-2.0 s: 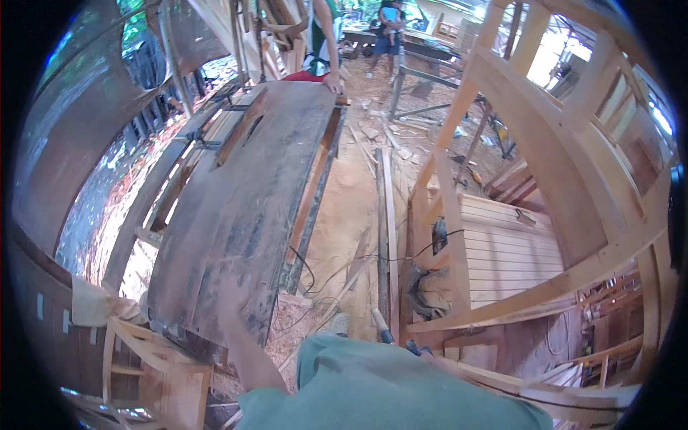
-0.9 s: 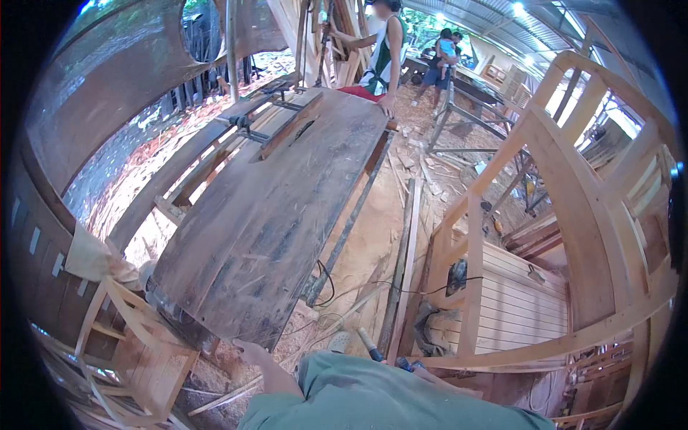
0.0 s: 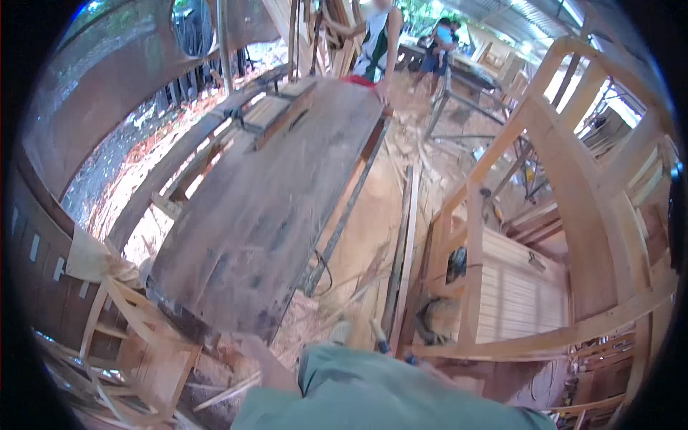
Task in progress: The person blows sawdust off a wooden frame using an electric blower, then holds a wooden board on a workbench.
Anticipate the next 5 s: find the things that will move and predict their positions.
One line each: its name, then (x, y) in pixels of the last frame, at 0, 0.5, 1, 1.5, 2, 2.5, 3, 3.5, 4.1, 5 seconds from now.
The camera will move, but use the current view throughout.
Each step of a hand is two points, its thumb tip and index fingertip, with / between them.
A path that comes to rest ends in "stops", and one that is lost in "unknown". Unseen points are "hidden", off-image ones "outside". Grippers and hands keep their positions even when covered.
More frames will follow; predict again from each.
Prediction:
blue electric blower: hidden (418, 310) (404, 358) (405, 371) (451, 328) (462, 328) (456, 324) (470, 319) (468, 325) (470, 325)
left hand: (236, 328)/(233, 340) (339, 293)/(346, 304) (331, 321)/(321, 321) (305, 329)/(298, 333) (302, 287)/(292, 291) (296, 281)/(282, 290) (303, 266)/(292, 287) (303, 264)/(293, 284) (300, 268)/(298, 286) (294, 264)/(299, 283)

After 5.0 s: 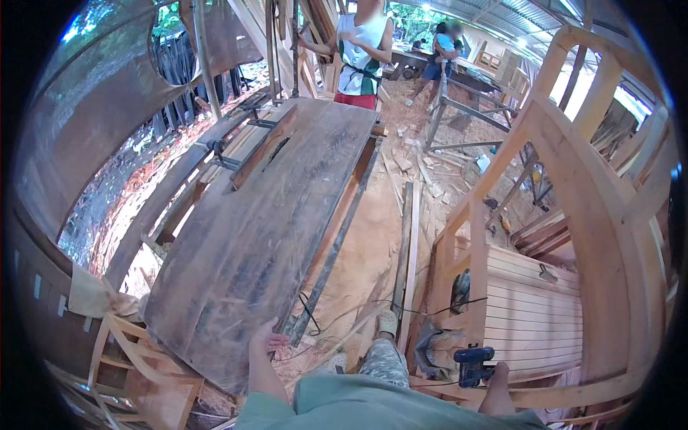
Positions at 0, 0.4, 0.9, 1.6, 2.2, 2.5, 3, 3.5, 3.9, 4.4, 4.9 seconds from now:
left hand: (276, 317)/(284, 334) (274, 317)/(282, 331) (269, 316)/(273, 324) (267, 314)/(281, 329) (271, 319)/(283, 334) stops
right hand: (499, 364)/(496, 364) (496, 359)/(492, 360) (493, 360)/(489, 360) (479, 370)/(484, 367) (492, 362)/(487, 360) (494, 361)/(488, 360) (497, 359)/(493, 358) (498, 357)/(495, 358) (497, 361)/(493, 362) stops

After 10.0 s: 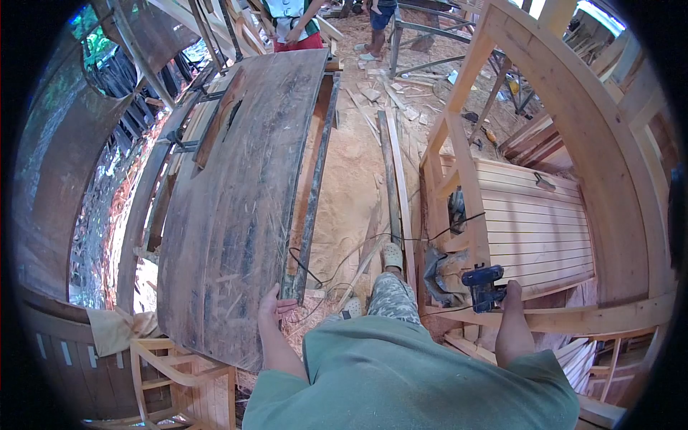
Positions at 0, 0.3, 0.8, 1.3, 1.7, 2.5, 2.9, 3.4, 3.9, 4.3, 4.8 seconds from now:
blue electric blower: (483, 286) (483, 285) (483, 285) (483, 285) (483, 285) (485, 282) (487, 273) (486, 289) (450, 315) (427, 376) (430, 395)
left hand: (276, 284)/(287, 293) (276, 284)/(287, 293) (276, 283)/(288, 294) (276, 283)/(291, 297) (276, 283)/(291, 296) (278, 284)/(286, 290) (279, 284)/(286, 287) (283, 286)/(293, 299) (348, 296)/(341, 302) (342, 303)/(341, 310) (418, 307)/(409, 306)
right hand: (507, 281)/(504, 282) (508, 282)/(504, 283) (507, 282)/(504, 281) (508, 281)/(504, 283) (508, 282)/(504, 282) (509, 276)/(499, 276) (512, 279)/(504, 282) (503, 290)/(505, 284) (462, 322)/(465, 323) (447, 361)/(438, 365) (444, 390)/(433, 391)

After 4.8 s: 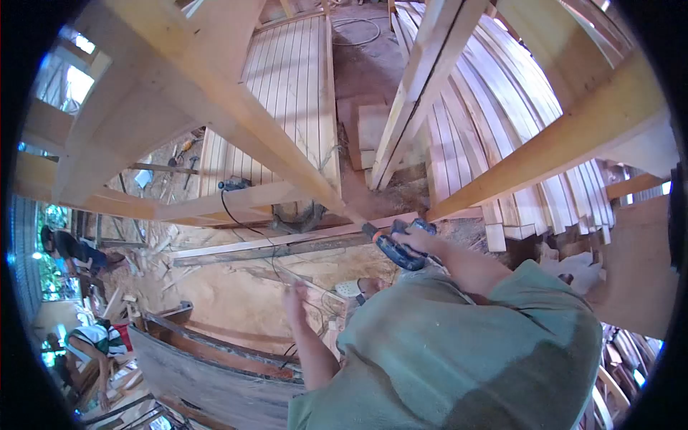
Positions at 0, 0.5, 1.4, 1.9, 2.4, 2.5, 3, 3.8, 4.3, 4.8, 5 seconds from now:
blue electric blower: (401, 247) (389, 227) (352, 130) (349, 153) (365, 160) (367, 160) (391, 221) (407, 208) (400, 261) (406, 273) (402, 286)
left hand: (295, 280)/(298, 284) outside outside outside outside outside outside outside (314, 300)/(312, 300) (379, 410)/(386, 403) (367, 391)/(373, 385)
right hand: (393, 235)/(399, 241) (377, 191)/(381, 204) (345, 104)/(349, 117) (338, 121)/(347, 134) (348, 147)/(362, 155) (352, 150)/(365, 158) (401, 201)/(398, 213) (428, 196)/(413, 200) (409, 234)/(409, 244) (399, 263)/(404, 265) (406, 280)/(405, 277)

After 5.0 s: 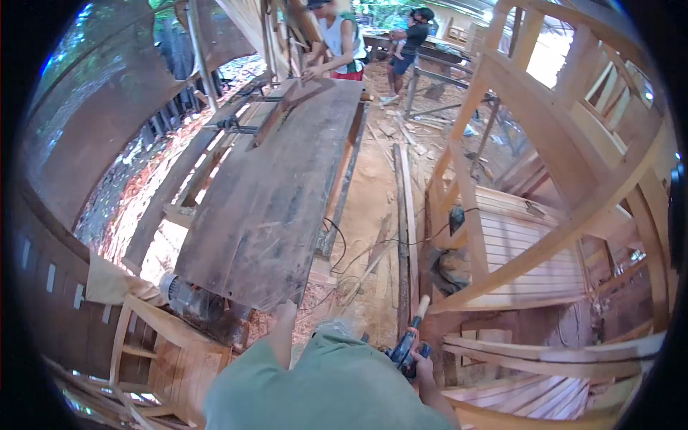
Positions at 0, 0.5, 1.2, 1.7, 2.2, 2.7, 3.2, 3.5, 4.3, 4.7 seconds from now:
blue electric blower: (406, 350) (350, 361) (275, 324) (242, 290) (250, 283) (242, 277) stops
left hand: (286, 296)/(284, 304) (312, 285)/(318, 295) (218, 281)/(221, 287) (217, 272)/(222, 279) (228, 268)/(229, 274) (220, 269)/(222, 274) stops
right hand: (413, 353)/(414, 353) (343, 382)/(352, 369) (280, 319)/(291, 307) (247, 283)/(260, 275) (254, 273)/(269, 268) (246, 266)/(263, 259) (249, 266)/(264, 262) (252, 267)/(265, 260) (243, 265)/(259, 258) (243, 252)/(257, 258)

